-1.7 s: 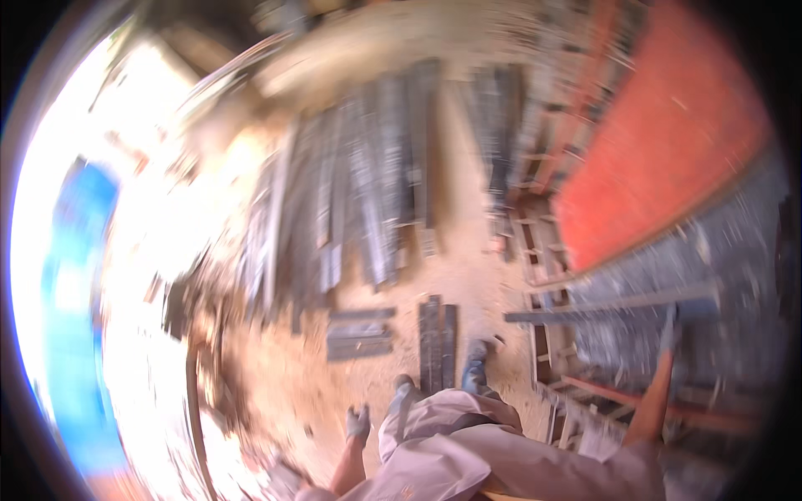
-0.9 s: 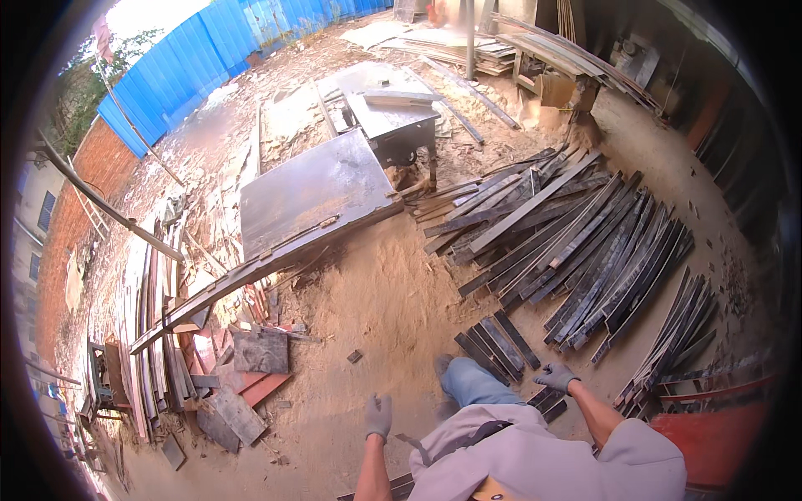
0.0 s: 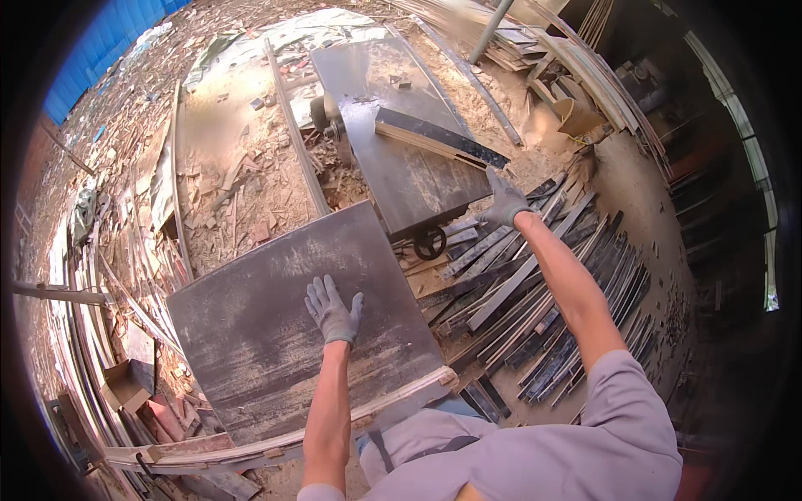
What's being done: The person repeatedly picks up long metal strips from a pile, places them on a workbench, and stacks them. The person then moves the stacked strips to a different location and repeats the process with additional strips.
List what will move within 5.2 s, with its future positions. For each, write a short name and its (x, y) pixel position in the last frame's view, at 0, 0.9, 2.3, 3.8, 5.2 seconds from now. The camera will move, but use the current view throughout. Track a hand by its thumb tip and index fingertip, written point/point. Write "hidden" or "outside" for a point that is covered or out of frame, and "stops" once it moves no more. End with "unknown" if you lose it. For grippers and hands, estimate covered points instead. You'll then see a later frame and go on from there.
bundle of plywood strips: (441, 138) (434, 243) (357, 317) (328, 322) (339, 324)
sliding metal saw table: (301, 328) (294, 311) stops
left hand: (358, 296)/(325, 276) (379, 258)/(343, 250) (278, 336)/(274, 339) (325, 310)/(325, 306) (296, 342)/(262, 310)
right hand: (479, 218)/(490, 167) (438, 267)/(432, 265) (427, 328)/(401, 309) (363, 336)/(362, 315) (368, 344)/(343, 313)

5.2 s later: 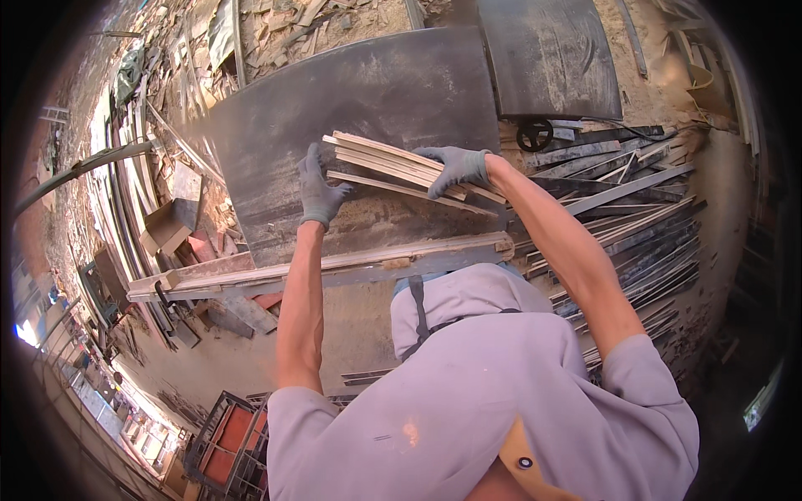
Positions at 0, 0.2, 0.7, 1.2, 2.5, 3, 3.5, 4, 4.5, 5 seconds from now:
bundle of plywood strips: (403, 170) (391, 181) (410, 182) (429, 187) (496, 223) (532, 207) (516, 205) (522, 212) (519, 206) (517, 201)
sliding metal saw table: (357, 148) (357, 148) (357, 148) (357, 148) (375, 157) (388, 154) (388, 158) (402, 168) stops
left hand: (350, 183)/(318, 144) (358, 184)/(325, 138) (376, 184)/(343, 148) (378, 182)/(358, 158) (467, 258)/(459, 204) (458, 242)/(462, 195) (456, 234)/(465, 194) (462, 241)/(472, 199) (459, 240)/(469, 193) (460, 238)/(471, 189)
right hand: (431, 199)/(410, 159) (424, 203)/(408, 150) (449, 199)/(438, 152) (470, 191)/(461, 172) (524, 223)/(512, 205) (571, 224)/(582, 187) (565, 211)/(564, 185) (569, 217)/(571, 189) (567, 212)/(569, 183) (566, 208)/(568, 179)

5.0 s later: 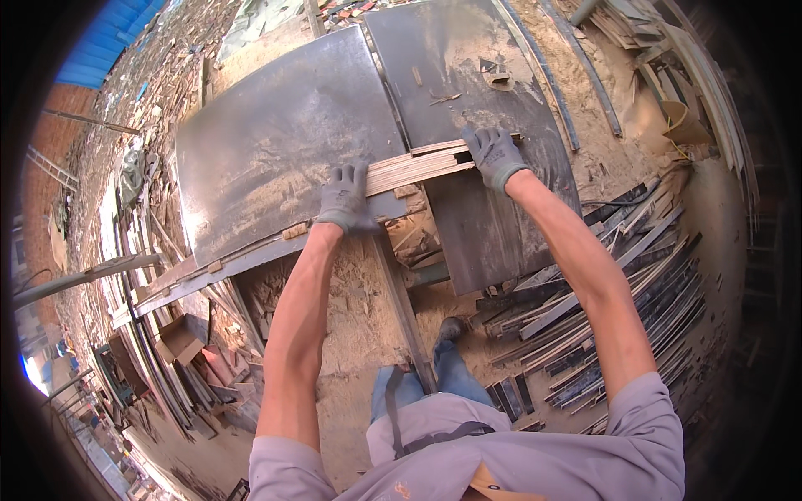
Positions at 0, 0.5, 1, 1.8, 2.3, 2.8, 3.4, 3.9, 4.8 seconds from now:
bundle of plywood strips: (420, 165) (415, 170) (376, 168) (371, 120) (640, 297) hidden hidden hidden hidden
sliding metal saw table: (288, 147) (286, 151) (280, 153) (302, 80) (302, 80) (302, 80) (286, 128) (290, 143) (295, 164)
bunch of short plywood offcuts: hidden (441, 150) (509, 186) (441, 27) (441, 27) (441, 27) (441, 27) (428, 30) (461, 132)
left hand: (376, 222)/(363, 162) (375, 226)/(361, 165) (369, 218)/(351, 156) (349, 138)/(363, 107) (421, 127)/(416, 104) (329, 175)/(321, 162) (290, 225)/(278, 216) (288, 230)/(275, 224) (327, 186)/(317, 174)
right hand: (484, 162)/(467, 130) (483, 167)/(467, 135) (536, 215)/(539, 191) (387, 148)/(396, 91) (664, 309)/(653, 319) (671, 276)/(670, 276) (444, 56)/(447, 50) (423, 46)/(423, 37) (492, 133)/(492, 144)

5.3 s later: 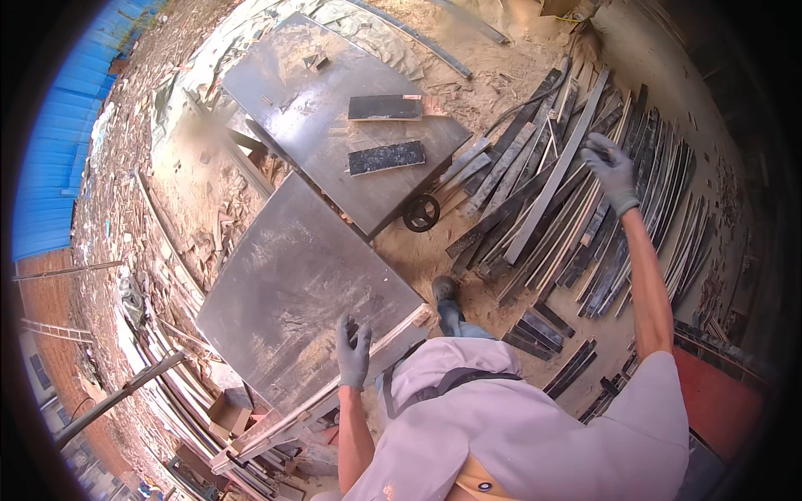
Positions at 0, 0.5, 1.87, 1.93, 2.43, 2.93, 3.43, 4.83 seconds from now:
short black plywood piece with pink end: (391, 108) (391, 108) (386, 111) (395, 107) (382, 247) (343, 283) (406, 296) (418, 299)
short black plywood piece with pink end: (386, 158) (385, 227) (355, 276) (355, 276) (355, 276) hidden hidden hidden
short black plywood piece: hidden hidden (329, 318) (331, 320) (393, 316) (325, 353) stops
left hand: (363, 332)/(343, 318) (375, 269)/(336, 236) (342, 337)/(311, 322) (340, 342)/(308, 330) (388, 342)/(365, 318) (351, 307)/(316, 288) (401, 320)/(390, 299) (395, 310)/(391, 296)
right hand: (586, 157)/(589, 139) (403, 216)/(388, 210) (415, 138)/(413, 100) (429, 122)/(429, 80) (433, 232)/(409, 213) (376, 262)/(349, 251) (445, 278)/(425, 269) (453, 270)/(432, 262)

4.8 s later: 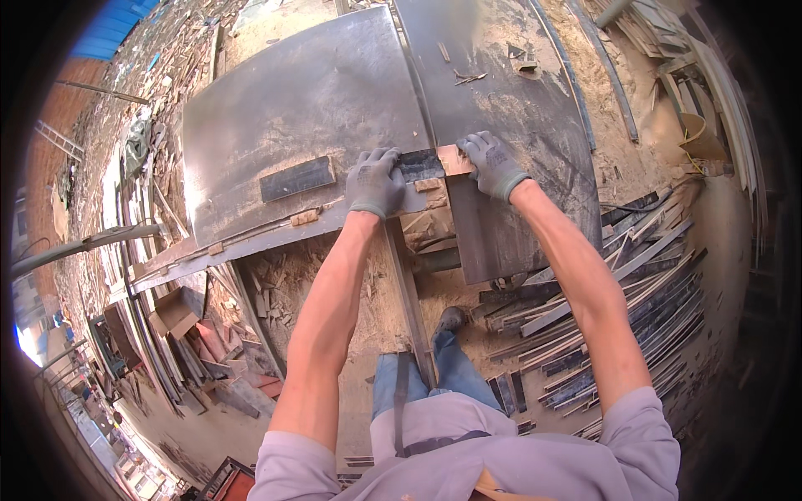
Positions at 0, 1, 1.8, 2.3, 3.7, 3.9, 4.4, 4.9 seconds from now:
sliding metal saw table: (305, 132) (297, 132) (352, 107) (352, 107) (352, 107) (352, 107) hidden hidden
short black plywood piece with pink end: (426, 164) (341, 160) (409, 79) (746, 334) hidden hidden hidden hidden
left hand: (393, 165)/(397, 151) (328, 173)/(322, 154) (382, 90)/(397, 91) (470, 157)/(471, 162) (489, 379)/(491, 360) (530, 411)/(528, 396) (586, 423)/(582, 412) (627, 428)/(623, 423)
right hand: (476, 169)/(459, 143) (584, 33)/(565, 28) (375, 104)/(411, 98) (737, 376)/(734, 367) (459, 470)/(458, 465) (449, 493)/(445, 488) (535, 498)/(535, 496) (610, 459)/(606, 459)

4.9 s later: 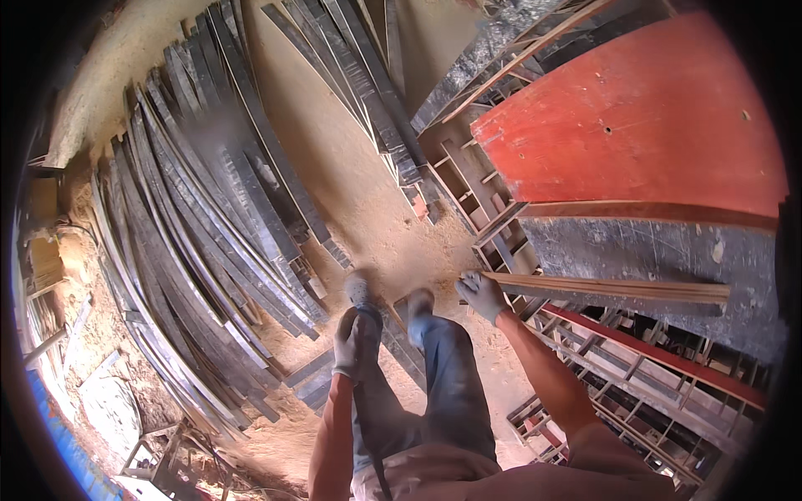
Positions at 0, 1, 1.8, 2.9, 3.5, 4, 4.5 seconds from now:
long black strip with white marks: hidden (358, 116) (322, 168) (338, 143) (351, 152) (351, 152) hidden
long black strip: hidden (377, 96) (332, 150) (341, 131) (363, 154) stops
long dusty gray strip: hidden (392, 78) (392, 78) (396, 111) (366, 131) (316, 146) (323, 148)
long mottled dark gray strip: hidden hidden (369, 99) (369, 99) (369, 99) (398, 120) (373, 133)
left hand: (360, 318)/(359, 311) (401, 175)/(390, 167) (341, 220)/(337, 221) (381, 192)/(353, 189) (375, 179)/(389, 175) (346, 207)/(331, 211) (354, 209)/(349, 207)
right hand: (455, 285)/(461, 276) (403, 140)/(404, 147) (367, 187)/(374, 163) (388, 161)/(401, 145) (381, 185)/(389, 167) (408, 166)/(429, 147) (376, 183)/(380, 173)

